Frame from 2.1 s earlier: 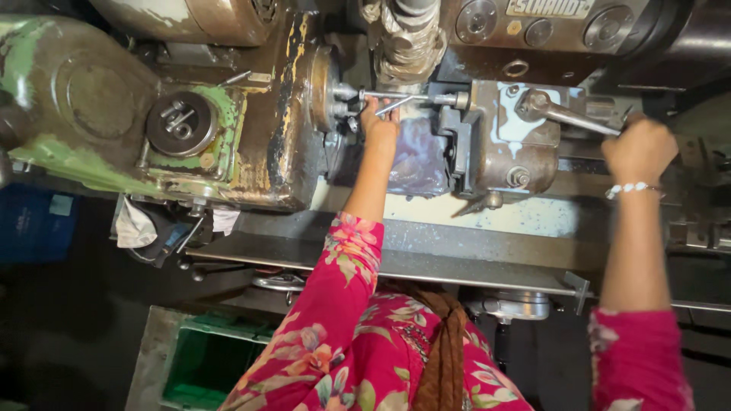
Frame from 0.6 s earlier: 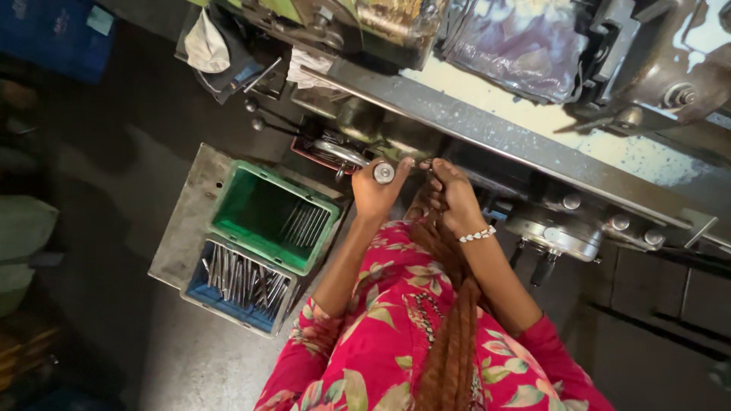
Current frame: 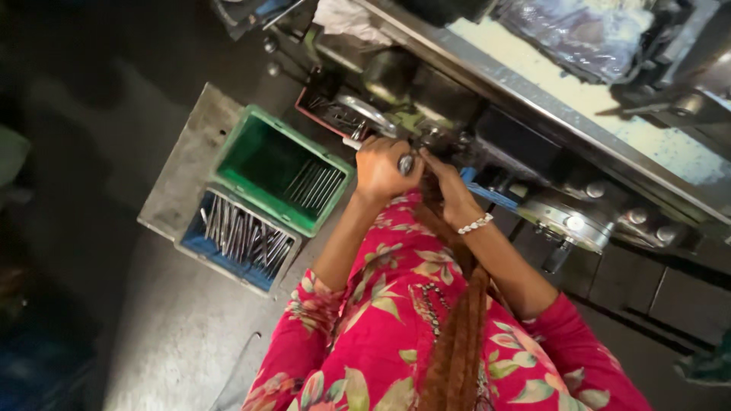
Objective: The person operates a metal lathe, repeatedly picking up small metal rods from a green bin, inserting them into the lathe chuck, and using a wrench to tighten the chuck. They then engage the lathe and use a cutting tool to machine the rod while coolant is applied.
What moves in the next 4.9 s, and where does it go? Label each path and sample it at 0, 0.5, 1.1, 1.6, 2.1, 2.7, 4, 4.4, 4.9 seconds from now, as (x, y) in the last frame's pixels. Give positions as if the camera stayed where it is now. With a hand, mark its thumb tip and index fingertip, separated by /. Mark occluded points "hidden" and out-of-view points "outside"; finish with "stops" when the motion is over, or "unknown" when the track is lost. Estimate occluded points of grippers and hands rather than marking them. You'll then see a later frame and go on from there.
steel rod: hidden hidden hidden hidden hidden (283, 177) (326, 193) (329, 156) (334, 220)
metal lathe dog clamp: (415, 155) (421, 117) (401, 138) (384, 156) (317, 206) (359, 150) (430, 211) (398, 216) (348, 176)
left hand: (421, 156)/(407, 158) (388, 150)/(389, 158) (303, 139)/(305, 140) (304, 164)/(297, 159) unknown
right hand: (428, 156)/(419, 165) (433, 124)/(438, 120) (528, 210)/(536, 211) (398, 152)/(403, 149) (301, 242)/(297, 230) (367, 147)/(373, 146) (440, 189)/(429, 206) (405, 202)/(403, 216) (358, 192)/(359, 179)

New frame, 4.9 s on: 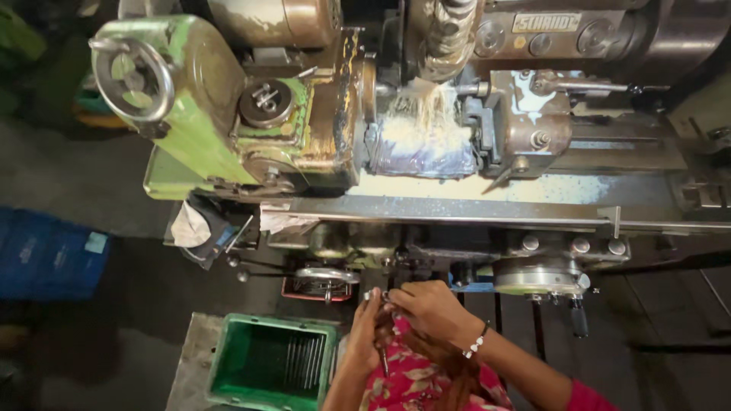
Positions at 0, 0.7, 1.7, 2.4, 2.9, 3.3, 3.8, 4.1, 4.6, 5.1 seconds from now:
steel rod: (427, 90) (427, 90) (427, 90) (366, 30) (376, 70) (371, 65) (370, 54) (368, 45) (360, 28) (355, 27)
steel rod: (382, 342) (382, 275) (394, 91) (375, 21) (386, 28) (381, 26) (383, 15) (379, 7) outside outside
metal lathe dog clamp: (383, 297) (391, 239) (371, 91) (327, 48) (343, 51) (337, 49) (340, 36) (339, 29) (328, 12) (324, 8)
metal lathe dog clamp: hidden hidden (337, 46) (334, 64) (333, 74) (324, 71) (322, 56) (319, 44) (313, 31) (312, 27)
steel tailstock lever with black knob: (591, 86) (591, 86) (591, 86) (532, 56) (541, 50) (539, 49) (536, 46) (533, 47) (535, 49) (533, 44)
left hand: (375, 289)/(382, 299) (403, 238)/(402, 247) (389, 92)/(388, 104) (346, 27)/(345, 25) (353, 56)/(351, 54) (347, 54)/(343, 55) (348, 43)/(342, 46) (346, 29)/(342, 33) (336, 13)/(333, 16) (334, 10)/(332, 13)
right hand: (396, 310)/(393, 298) (422, 252)/(422, 239) (529, 93)/(528, 103) (569, 90)/(576, 90) (578, 68)/(585, 70) (575, 68)/(581, 69) (570, 65)/(579, 61) (565, 66)/(578, 64) (563, 63)/(580, 64) (560, 63)/(577, 62)

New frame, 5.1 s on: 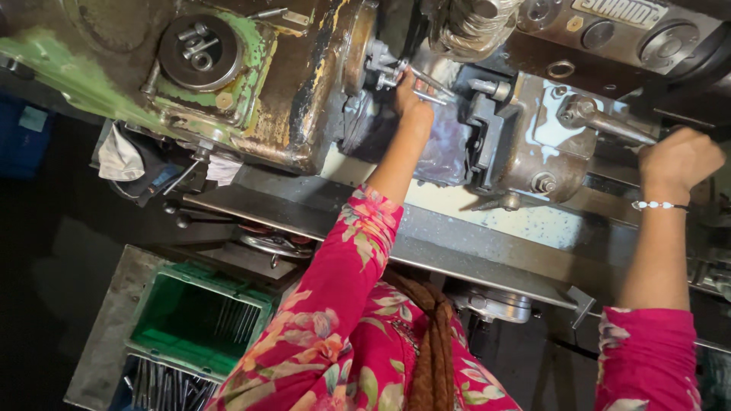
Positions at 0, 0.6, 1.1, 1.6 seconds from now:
steel rod: (423, 95) (426, 88) (428, 99) (417, 163)
steel rod: (429, 80) (441, 65) (429, 99) (429, 99)
metal lathe dog clamp: (384, 81) (381, 80) (380, 88) (389, 133)
steel tailstock lever with black knob: (618, 127) (610, 128) (624, 122) (636, 137)
feed handwheel with lever: (493, 306) (493, 306) (493, 306) (527, 332)
left hand: (408, 70)/(405, 71) (403, 59)/(408, 58) (396, 78)/(408, 76) (408, 128)/(411, 130)
right hand: (648, 153)/(671, 155) (636, 163)/(658, 166) (664, 141)/(704, 140) (585, 316)/(584, 315)

